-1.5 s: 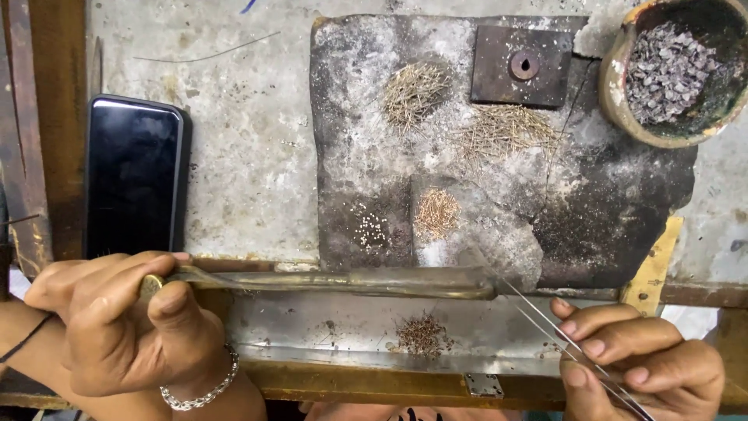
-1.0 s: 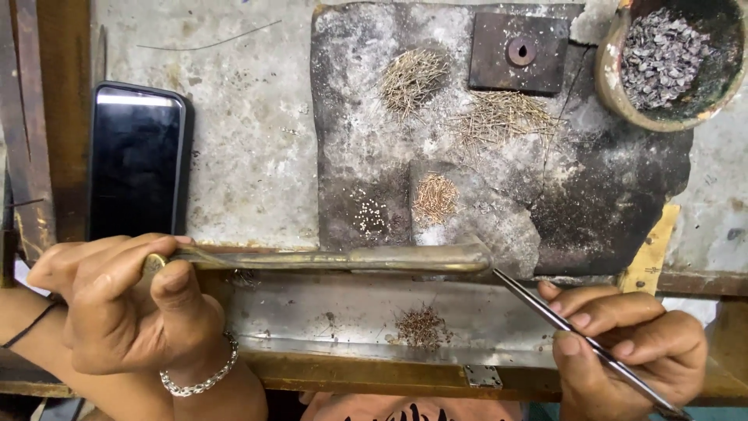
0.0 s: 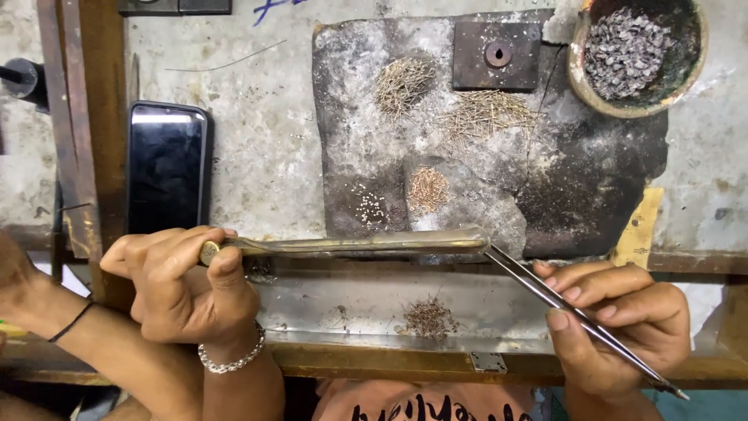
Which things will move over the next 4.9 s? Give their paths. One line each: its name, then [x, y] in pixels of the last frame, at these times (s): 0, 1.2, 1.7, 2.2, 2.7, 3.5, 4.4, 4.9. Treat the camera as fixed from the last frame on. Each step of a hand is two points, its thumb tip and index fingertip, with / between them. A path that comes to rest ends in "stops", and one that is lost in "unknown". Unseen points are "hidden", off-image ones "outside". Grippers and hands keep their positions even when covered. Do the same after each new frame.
brass soldering torch: [348, 246] [332, 238] [335, 243] [344, 243] [349, 243] [341, 242] [326, 246] [323, 244]
steel tweezers: [582, 319] [592, 331] [580, 325] [567, 322] [559, 320] [552, 319] [540, 321] [548, 318]
left hand: [222, 245]/[215, 239] [207, 248]/[209, 235] [199, 240]/[206, 243] [219, 244]/[214, 240] [222, 243]/[222, 238] [214, 244]/[210, 237] [192, 255]/[190, 242] [195, 252]/[187, 248]
right hand: [559, 315]/[609, 316] [585, 341]/[636, 351] [554, 322]/[612, 334] [539, 316]/[586, 333] [541, 326]/[592, 338] [541, 327]/[600, 345] [523, 329]/[572, 333] [529, 324]/[582, 327]

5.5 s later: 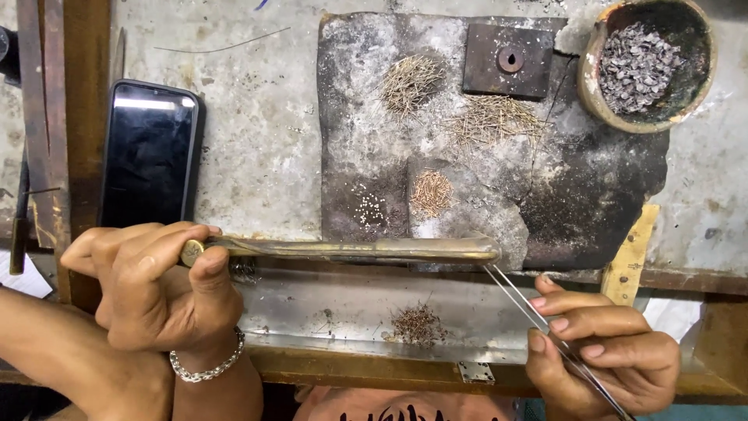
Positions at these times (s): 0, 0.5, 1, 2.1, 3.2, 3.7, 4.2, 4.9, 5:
brass soldering torch: [344, 249] [347, 250] [347, 254] [347, 250] [290, 253] [294, 251] [301, 250] [305, 249] [306, 248]
steel tweezers: [560, 343] [561, 343] [561, 340] [566, 335] [568, 328] [531, 324] [606, 309] [606, 288] [607, 288]
left hand: [207, 237]/[206, 247] [204, 232]/[210, 239] [197, 222]/[208, 240] [210, 244]/[199, 240] [150, 275]/[143, 265] [148, 271]/[149, 262] [159, 270]/[158, 259] [169, 267]/[166, 259] [171, 267]/[167, 259]
right hand: [538, 343]/[594, 352] [541, 342]/[595, 347] [542, 341]/[596, 349] [549, 344]/[607, 356] [552, 331]/[612, 356] [503, 318]/[542, 337] [597, 307]/[640, 316] [602, 277]/[636, 301] [603, 275]/[637, 298]

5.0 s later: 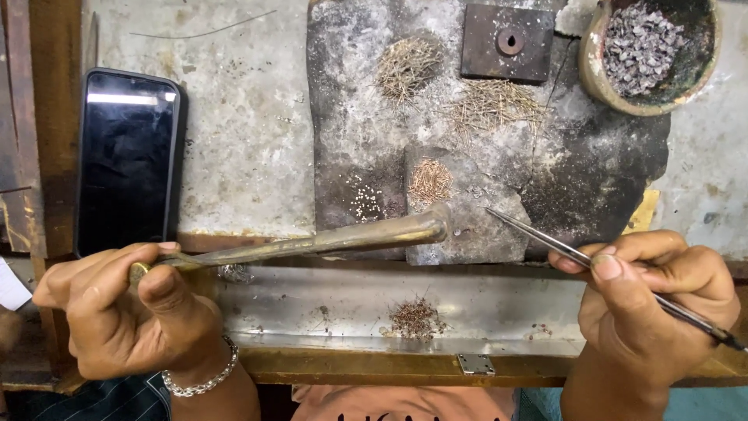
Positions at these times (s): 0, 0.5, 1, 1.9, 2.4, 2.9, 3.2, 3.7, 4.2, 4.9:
brass soldering torch: [299, 246] [301, 247] [317, 252] [336, 262] [335, 263] [335, 261] [337, 259] [338, 257] [339, 257] [326, 255]
steel tweezers: [610, 277] [594, 285] [574, 287] [573, 305] stops
left hand: [152, 270]/[148, 261] [154, 269]/[147, 261] [172, 266]/[165, 249] [199, 266]/[193, 246] [201, 268]/[189, 249] [201, 268]/[189, 249] [203, 262]/[195, 243] [203, 260]/[196, 244] [203, 261]/[195, 242] [189, 267]/[180, 247]
right hand: [606, 264]/[641, 286] [579, 288]/[622, 295] [568, 298]/[603, 308] [560, 309]/[593, 317] [555, 309]/[590, 317] [549, 308]/[582, 314] stops

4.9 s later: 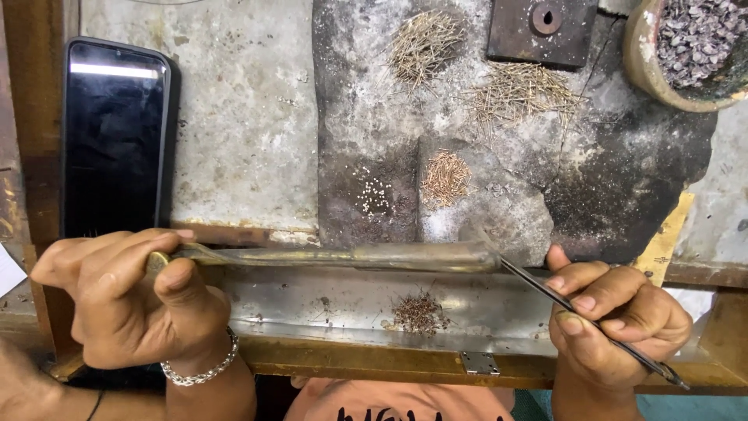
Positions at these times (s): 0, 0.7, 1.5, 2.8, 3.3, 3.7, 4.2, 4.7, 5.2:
brass soldering torch: [330, 256] [306, 250] [299, 249] [324, 242] [331, 249] [338, 261] [349, 266] [338, 261] [351, 261]
steel tweezers: [590, 320] [582, 317] [601, 308] [610, 337] [607, 304] [604, 307] [600, 314] [599, 323] [599, 324]
left hand: [177, 270]/[170, 243] [148, 269]/[141, 247] [129, 274]/[128, 256] [166, 268]/[167, 253] [182, 266]/[176, 247] [185, 272]/[177, 252] [193, 269]/[185, 246] [181, 276]/[174, 251] [198, 266]/[191, 247]
right hand: [569, 317]/[607, 333] [573, 329]/[617, 333] [565, 306]/[625, 321] [593, 351]/[631, 374] [595, 312]/[639, 335] [591, 309]/[631, 332] [585, 314]/[628, 335] [576, 321]/[617, 337] [574, 321]/[619, 338]

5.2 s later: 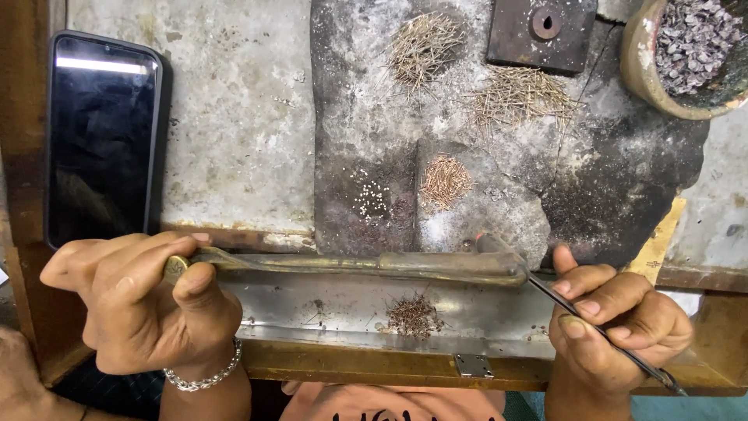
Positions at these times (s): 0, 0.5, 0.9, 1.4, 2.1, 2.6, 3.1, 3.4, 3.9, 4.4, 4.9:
brass soldering torch: [351, 264] [351, 263] [353, 264] [346, 263] [318, 252] [311, 259] [317, 244] stops
steel tweezers: [596, 327] [596, 327] [596, 327] [596, 328] [588, 323] [600, 343] [580, 334] [586, 339] [565, 346] [613, 333] [637, 305]
left hand: [195, 270]/[186, 250] [197, 268]/[186, 252] [199, 267]/[191, 247] [187, 267]/[183, 243] [155, 267]/[152, 249] [142, 285]/[136, 266] [142, 274]/[143, 256] [136, 281]/[135, 255] [139, 279]/[139, 256] [136, 281]/[139, 257] [142, 278]/[141, 255]
right hand: [571, 324]/[617, 341] [570, 325]/[614, 341] [569, 324]/[613, 341] [572, 325]/[613, 341] [572, 328]/[617, 339] [581, 345]/[640, 366] [530, 322]/[572, 328] [540, 330]/[577, 334] [526, 338]/[578, 350] [587, 326]/[634, 355] [641, 299]/[675, 320]

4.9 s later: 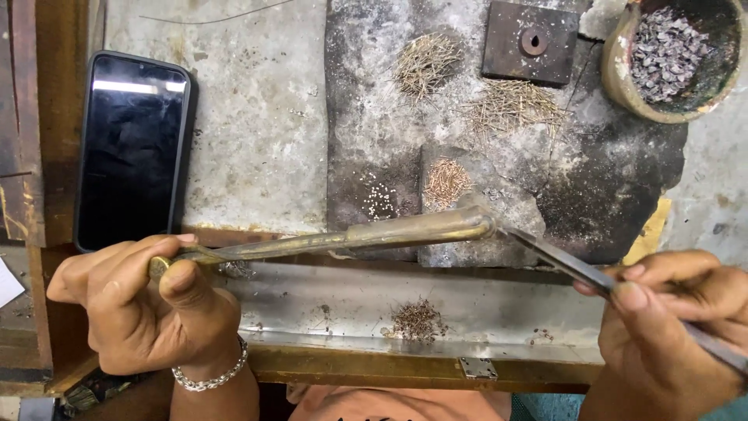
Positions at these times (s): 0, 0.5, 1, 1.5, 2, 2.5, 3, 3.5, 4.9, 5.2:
brass soldering torch: [327, 241] [328, 242] [366, 254] [368, 267] [361, 265] [365, 263] [369, 262] [367, 263] [324, 248] [321, 246]
steel tweezers: [625, 295] [624, 284] [599, 303] [591, 318] [589, 320] [590, 320] [590, 324] [591, 323] [630, 334] [629, 283]
left hand: [176, 265]/[171, 249] [180, 267]/[170, 255] [234, 264]/[219, 244] [233, 268]/[217, 247] [225, 266]/[210, 248] [232, 266]/[215, 246] [235, 264]/[220, 244] [232, 262]/[220, 242] [190, 263]/[180, 250] [184, 261]/[175, 251]
right hand: [629, 288]/[660, 307] [608, 277]/[658, 301] [590, 315]/[624, 323] [580, 331]/[617, 336] [571, 332]/[612, 337] [570, 331]/[609, 336] [573, 330]/[608, 337] [572, 328]/[608, 337] [605, 335]/[656, 344] [587, 272]/[634, 296]

